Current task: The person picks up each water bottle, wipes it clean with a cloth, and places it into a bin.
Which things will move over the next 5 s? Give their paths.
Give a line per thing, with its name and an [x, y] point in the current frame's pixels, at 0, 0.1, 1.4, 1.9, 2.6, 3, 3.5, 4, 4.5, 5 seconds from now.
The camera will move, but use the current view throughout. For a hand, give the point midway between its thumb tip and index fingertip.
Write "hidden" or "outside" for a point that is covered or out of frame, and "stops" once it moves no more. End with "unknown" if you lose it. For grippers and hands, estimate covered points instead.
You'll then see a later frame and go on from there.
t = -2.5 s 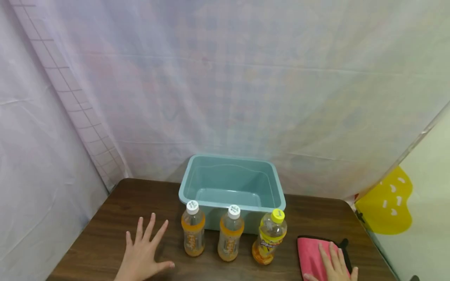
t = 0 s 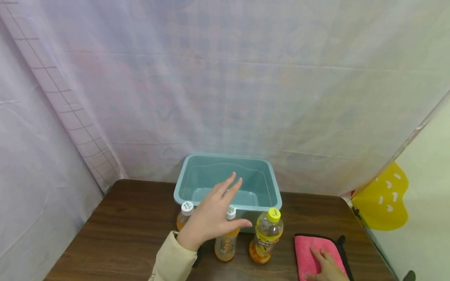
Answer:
pink cloth with black trim: [319, 258] [319, 258] [319, 258] [319, 258] [319, 258] [318, 259] [315, 259] [313, 260] [307, 254] [310, 245]
left hand: [253, 199] [255, 202] [275, 215] stops
right hand: [310, 258] [310, 258] [311, 258] [311, 258] [310, 259] [309, 261] [308, 263] [308, 268] [314, 255] [317, 244]

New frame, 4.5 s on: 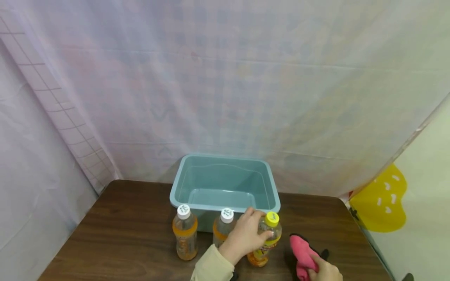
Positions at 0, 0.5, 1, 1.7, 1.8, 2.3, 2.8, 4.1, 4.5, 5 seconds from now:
pink cloth with black trim: [305, 257] [308, 249] [297, 244] [284, 241] [284, 241] [282, 246] [275, 257] [285, 239] [281, 249] [272, 261]
right hand: [312, 258] [315, 247] [299, 238] [286, 230] [286, 230] [283, 237] [276, 252] [287, 229] [282, 241] [275, 255]

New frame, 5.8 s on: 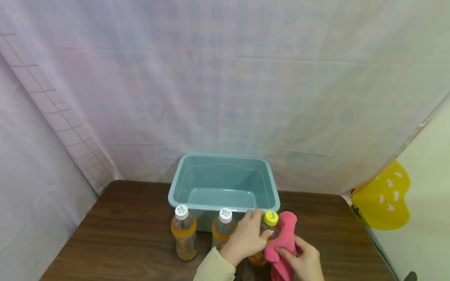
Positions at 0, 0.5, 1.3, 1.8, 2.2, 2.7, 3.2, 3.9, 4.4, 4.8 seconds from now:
pink cloth with black trim: [283, 246] [284, 240] [274, 261] [278, 257] [292, 253] [299, 248] [291, 241] [289, 242] [279, 258] [277, 262]
right hand: [285, 238] [286, 231] [277, 253] [280, 254] [294, 254] [301, 246] [293, 232] [288, 236] [280, 256] [278, 258]

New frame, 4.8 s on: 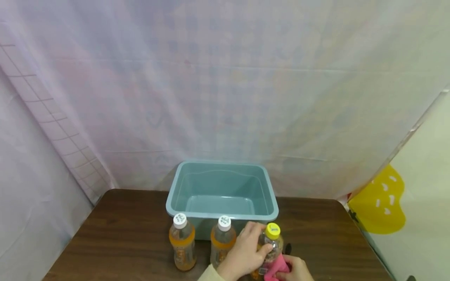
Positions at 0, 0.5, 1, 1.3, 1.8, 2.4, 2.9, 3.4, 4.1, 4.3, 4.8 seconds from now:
pink cloth with black trim: [277, 269] [289, 248] [287, 250] [279, 260] [279, 264] [287, 243] [284, 252] [275, 275] [282, 263] [286, 259] [296, 265]
right hand: [278, 265] [289, 242] [287, 246] [281, 260] [279, 262] [288, 239] [284, 251] [279, 266] [283, 258] [288, 253] [298, 263]

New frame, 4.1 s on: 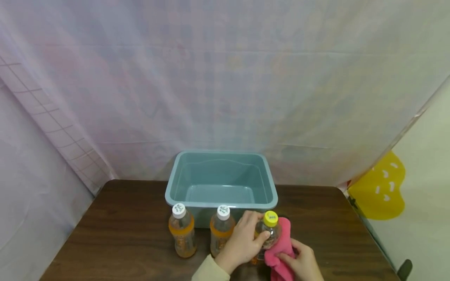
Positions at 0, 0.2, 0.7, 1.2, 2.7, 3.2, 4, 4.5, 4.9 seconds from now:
pink cloth with black trim: [281, 251] [285, 247] [294, 252] [304, 254] [288, 242] [280, 255] [283, 250] [286, 237] [282, 252]
right hand: [282, 245] [287, 241] [296, 250] [306, 253] [289, 235] [282, 247] [287, 245] [288, 231] [284, 245]

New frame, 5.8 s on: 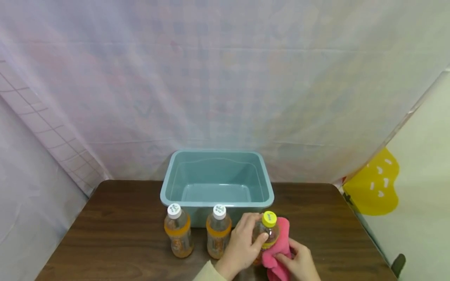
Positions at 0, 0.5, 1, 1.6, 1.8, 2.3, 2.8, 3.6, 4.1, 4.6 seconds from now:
pink cloth with black trim: [278, 250] [280, 234] [282, 246] [271, 262] [270, 262] [284, 254] [296, 250] [285, 235] [285, 240] [274, 262]
right hand: [280, 245] [283, 226] [284, 240] [276, 252] [276, 252] [288, 254] [301, 251] [287, 229] [287, 236] [276, 252]

